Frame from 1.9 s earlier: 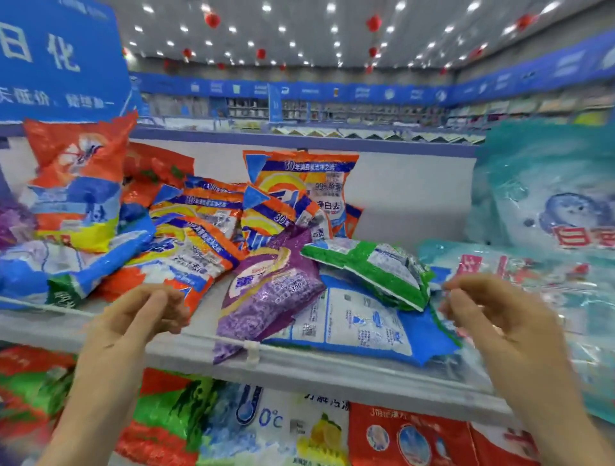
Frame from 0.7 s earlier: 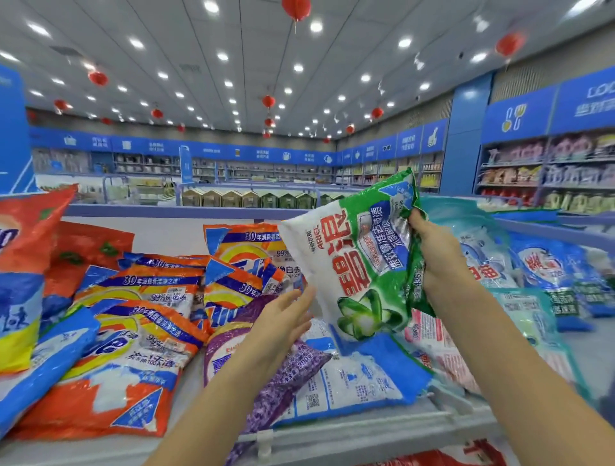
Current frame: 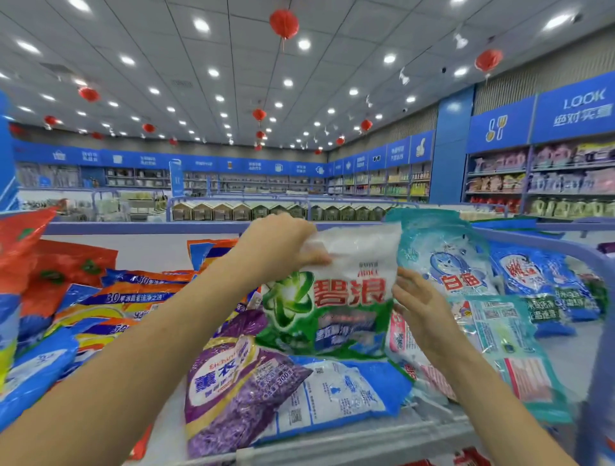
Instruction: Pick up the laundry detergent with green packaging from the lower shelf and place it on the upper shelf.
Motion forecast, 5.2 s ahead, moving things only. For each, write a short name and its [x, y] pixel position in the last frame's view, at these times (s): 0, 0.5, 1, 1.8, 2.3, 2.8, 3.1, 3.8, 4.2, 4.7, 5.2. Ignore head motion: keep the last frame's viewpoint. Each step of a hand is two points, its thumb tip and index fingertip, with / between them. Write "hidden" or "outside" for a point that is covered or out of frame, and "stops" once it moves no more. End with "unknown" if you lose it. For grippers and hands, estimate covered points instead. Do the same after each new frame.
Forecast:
green and white Ariel detergent bag: [332, 293] [321, 324] [331, 327] [397, 320] outside outside outside outside outside outside outside
left hand: [335, 252]/[300, 246] [333, 294]/[318, 264] [293, 302]/[297, 294] [357, 352]/[352, 315] [530, 392]/[540, 434] outside outside outside outside outside outside
right hand: [388, 291]/[385, 270] [329, 277]/[341, 262] [297, 272]/[310, 261] [373, 233]/[403, 265] outside outside outside outside outside outside outside

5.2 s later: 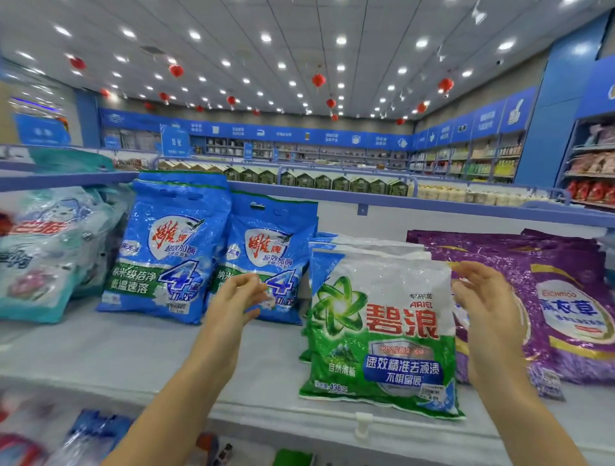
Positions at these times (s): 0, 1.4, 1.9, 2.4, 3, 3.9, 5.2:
right hand: [453, 278]/[455, 264] outside outside outside outside outside outside

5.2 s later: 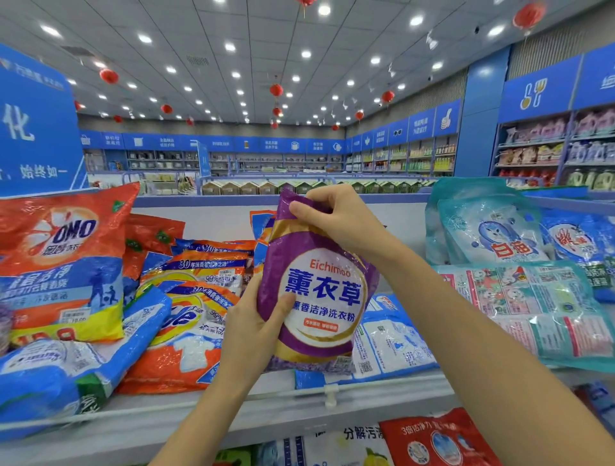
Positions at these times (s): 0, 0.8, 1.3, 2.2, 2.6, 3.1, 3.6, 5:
purple lavender detergent bag: [317, 288] [253, 247] [253, 270] [263, 295] [284, 280] [524, 304] outside outside
left hand: [294, 294]/[284, 273] [223, 255]/[223, 249] [222, 273]/[214, 264] [267, 190]/[271, 194] [333, 182]/[331, 185] [480, 225]/[451, 196] outside outside
right hand: [286, 207]/[301, 225] [314, 254]/[308, 296] [289, 274]/[298, 278] [324, 289]/[322, 291] [315, 300]/[314, 293] [607, 339]/[571, 326] outside outside

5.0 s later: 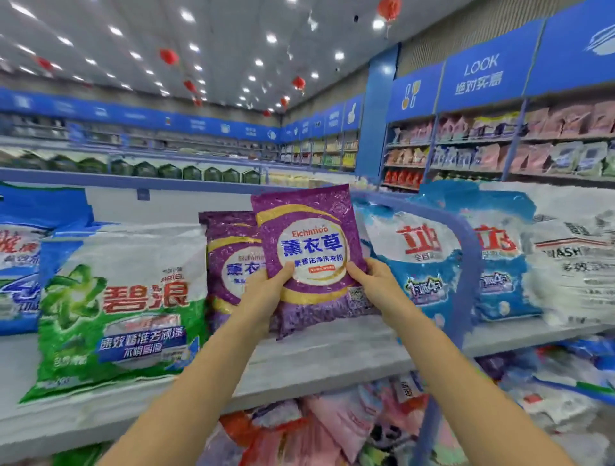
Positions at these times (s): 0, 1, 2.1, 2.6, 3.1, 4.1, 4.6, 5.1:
purple lavender detergent bag: [312, 258] [344, 275] hidden hidden hidden hidden hidden hidden
left hand: [293, 261]/[293, 260] [311, 265]/[292, 245] unknown
right hand: [344, 260]/[342, 262] [349, 274]/[349, 249] unknown

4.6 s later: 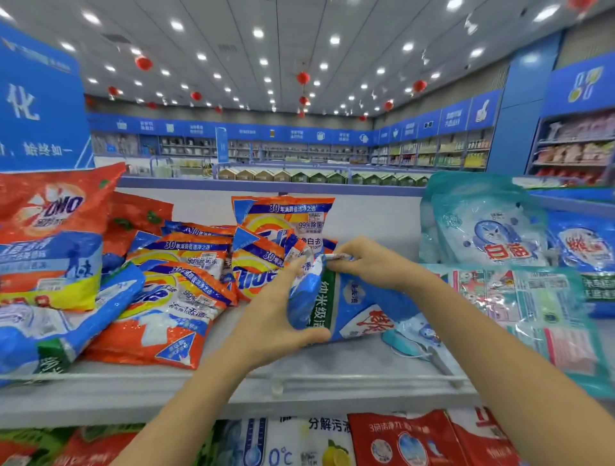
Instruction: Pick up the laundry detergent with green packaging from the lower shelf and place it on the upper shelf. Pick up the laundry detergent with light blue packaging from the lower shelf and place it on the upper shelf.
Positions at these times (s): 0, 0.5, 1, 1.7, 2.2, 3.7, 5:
blue Diao detergent bag: [351, 303] [332, 289] [345, 231] [334, 281] [336, 282] outside outside
left hand: [328, 326]/[311, 258] [286, 247]/[280, 266] [254, 304]/[253, 293] [307, 275]/[313, 280] [299, 241]/[307, 244] outside outside/[586, 276]
right hand: [323, 261]/[340, 274] [396, 285]/[388, 261] [312, 136]/[323, 141] [344, 180]/[360, 153] [358, 309]/[352, 290] outside outside

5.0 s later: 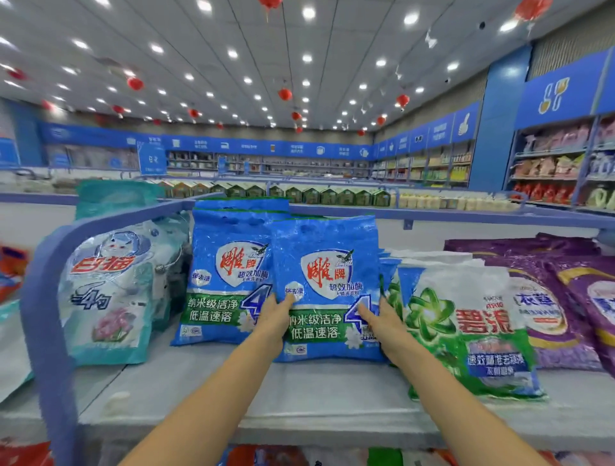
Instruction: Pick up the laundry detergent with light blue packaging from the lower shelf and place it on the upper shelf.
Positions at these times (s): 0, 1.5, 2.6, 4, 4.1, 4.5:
blue Diao detergent bag: [327, 288] hidden [212, 288] stops
light blue White Cat detergent pouch: [13, 346] [13, 346] outside [33, 309] [36, 308] [73, 308]
left hand: [292, 295]/[283, 296] outside outside outside/[13, 309] outside/[17, 308] [24, 307]/[47, 305]
right hand: [357, 306]/[360, 296] outside outside [65, 272]/[81, 252] [17, 264]/[37, 231] [144, 248]/[151, 253]

